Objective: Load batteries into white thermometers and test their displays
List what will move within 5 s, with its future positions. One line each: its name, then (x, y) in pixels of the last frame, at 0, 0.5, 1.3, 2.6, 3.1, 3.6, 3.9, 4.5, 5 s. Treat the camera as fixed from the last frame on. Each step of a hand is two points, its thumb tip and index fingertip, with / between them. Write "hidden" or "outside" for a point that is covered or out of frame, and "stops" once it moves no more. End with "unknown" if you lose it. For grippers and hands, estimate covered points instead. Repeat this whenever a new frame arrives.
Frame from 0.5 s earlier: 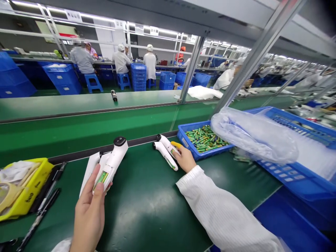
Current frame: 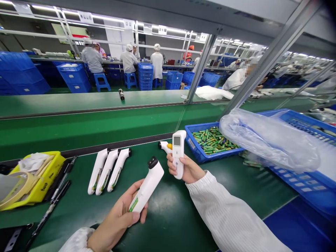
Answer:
white infrared thermometer: (146, 188) (132, 188) (127, 189) (134, 190) (134, 189) (136, 190) (138, 190) (134, 189) (140, 194)
white infrared thermometer: (178, 154) (164, 172) (166, 175) (154, 186) (154, 186) (155, 185) (156, 184) (158, 178) (163, 198)
left hand: (141, 209)/(148, 181) (134, 185)/(141, 180) (129, 179)/(133, 176) (137, 193)/(126, 168) (137, 192)/(125, 167) (137, 192)/(126, 168) (138, 193)/(128, 169) (132, 188)/(122, 167) (140, 193)/(129, 169)
right hand: (179, 160)/(171, 150) (162, 170)/(161, 178) (163, 164)/(161, 172) (154, 190)/(145, 182) (153, 190)/(145, 182) (152, 191)/(146, 181) (154, 189)/(147, 181) (148, 198)/(148, 191) (143, 220)/(133, 198)

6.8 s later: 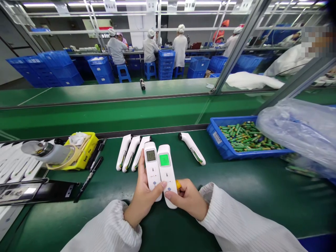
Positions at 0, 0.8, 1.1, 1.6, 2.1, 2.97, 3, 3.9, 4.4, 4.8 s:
white infrared thermometer: (153, 170) (149, 171) (149, 170) (149, 170) (148, 148) (146, 111) stops
white infrared thermometer: (167, 175) (164, 174) (163, 174) (157, 178) (147, 119) (140, 114) stops
white infrared thermometer: (140, 152) (140, 152) (140, 152) (140, 152) (140, 152) (146, 154) (148, 156) (154, 173) (153, 172) (151, 175)
white infrared thermometer: (193, 148) (193, 148) (193, 148) (193, 148) (191, 146) (187, 144) (188, 144) (181, 168) (180, 166) (183, 164)
left hand: (164, 177)/(143, 150) (160, 173)/(141, 151) (161, 174)/(141, 150) (159, 174)/(138, 151) (148, 166)/(151, 155) (151, 166)/(149, 153) (152, 166)/(148, 152) (157, 169)/(162, 170) (156, 169)/(148, 152) (154, 164)/(145, 151)
right hand: (164, 191)/(171, 197) (164, 190)/(166, 197) (163, 191)/(161, 191) (168, 189)/(156, 183) (160, 124)/(161, 128) (188, 145)/(187, 138) (189, 148)/(188, 141) (176, 165)/(172, 162) (175, 164)/(173, 173) (180, 159)/(175, 165)

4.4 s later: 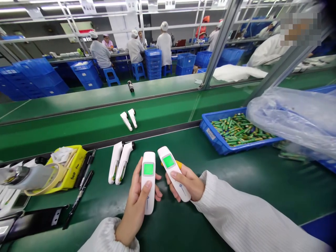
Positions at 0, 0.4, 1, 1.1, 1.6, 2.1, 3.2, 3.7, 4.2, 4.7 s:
left hand: (150, 178)/(141, 160) (147, 174)/(138, 159) (156, 184)/(137, 159) (157, 185)/(137, 160) (156, 185)/(138, 161) (155, 186)/(139, 161) (154, 185)/(141, 160) (154, 186)/(141, 160) (155, 186)/(141, 160) (153, 181)/(146, 160)
right hand: (170, 170)/(170, 179) (174, 164)/(171, 170) (165, 183)/(163, 171) (167, 182)/(159, 170) (170, 182)/(160, 172) (170, 182)/(160, 173) (167, 181)/(162, 172) (168, 181)/(162, 172) (167, 181)/(161, 172) (172, 170)/(166, 176)

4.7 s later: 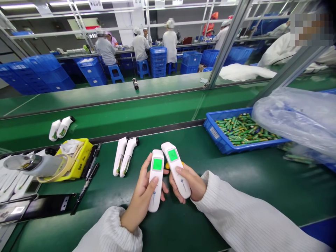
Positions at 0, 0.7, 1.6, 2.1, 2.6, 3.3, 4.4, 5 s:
white infrared thermometer: (156, 180) (147, 175) (143, 177) (143, 179) (146, 180) (153, 182) (157, 179) (158, 176)
white infrared thermometer: (176, 170) (173, 172) (160, 178) (161, 181) (164, 183) (170, 182) (172, 176) (176, 174)
left hand: (157, 174)/(149, 155) (151, 169)/(140, 152) (159, 177)/(135, 153) (161, 180)/(137, 154) (164, 183)/(138, 154) (161, 180)/(143, 156) (160, 177)/(146, 156) (157, 175)/(144, 156)
right hand: (175, 165)/(169, 171) (171, 172)/(169, 177) (162, 192)/(164, 194) (160, 197)/(168, 205) (157, 207)/(155, 198) (159, 201)/(152, 188) (159, 198)/(153, 189) (160, 198)/(154, 181)

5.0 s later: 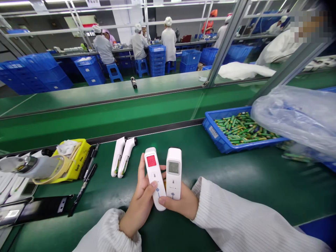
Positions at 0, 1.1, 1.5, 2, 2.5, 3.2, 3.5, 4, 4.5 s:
white infrared thermometer: (155, 178) (141, 176) (137, 177) (146, 129) (157, 110) (137, 115) stops
white infrared thermometer: (174, 175) (162, 174) (158, 179) (142, 138) (151, 116) (130, 120) stops
white infrared thermometer: (126, 157) (126, 157) (126, 157) (126, 157) (135, 154) (155, 166) (166, 161) (176, 166) (174, 172)
white infrared thermometer: (118, 156) (118, 156) (118, 156) (118, 156) (124, 151) (126, 159) (129, 164) (144, 174) (148, 174)
left hand: (155, 176)/(143, 156) (146, 172)/(131, 153) (147, 172)/(130, 154) (121, 159)/(117, 148) (132, 164)/(134, 154) (129, 161)/(125, 151) (134, 160)/(135, 156) (150, 169)/(154, 168) (152, 171)/(155, 166)
right hand: (158, 199)/(153, 181) (168, 178)/(162, 183) (168, 182)/(158, 179) (157, 140)/(155, 137) (163, 118)/(163, 115) (150, 167)/(151, 164) (164, 159)/(163, 160) (175, 162)/(173, 162) (172, 168)/(172, 170)

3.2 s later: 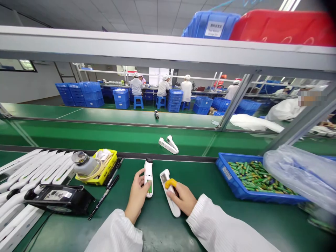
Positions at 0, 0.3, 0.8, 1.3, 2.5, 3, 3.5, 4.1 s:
white infrared thermometer: (170, 193) (182, 189) (192, 196) (191, 201) (190, 200) (189, 199) (188, 200) (187, 202)
white infrared thermometer: (149, 177) (153, 181) (165, 194) (169, 195) (165, 197) (168, 194) (172, 196) (170, 197)
left hand: (151, 179)/(147, 169) (158, 179)/(157, 176) (171, 191)/(172, 192) (172, 193)/(174, 190) (168, 189)/(161, 175) (173, 195)/(161, 172) (176, 199)/(163, 174) (174, 200)/(161, 175)
right hand: (167, 191)/(166, 189) (181, 186)/(178, 187) (193, 190)/(190, 191) (191, 195)/(188, 199) (190, 193)/(186, 194) (186, 200)/(185, 201) (186, 201)/(177, 193) (188, 203)/(177, 194)

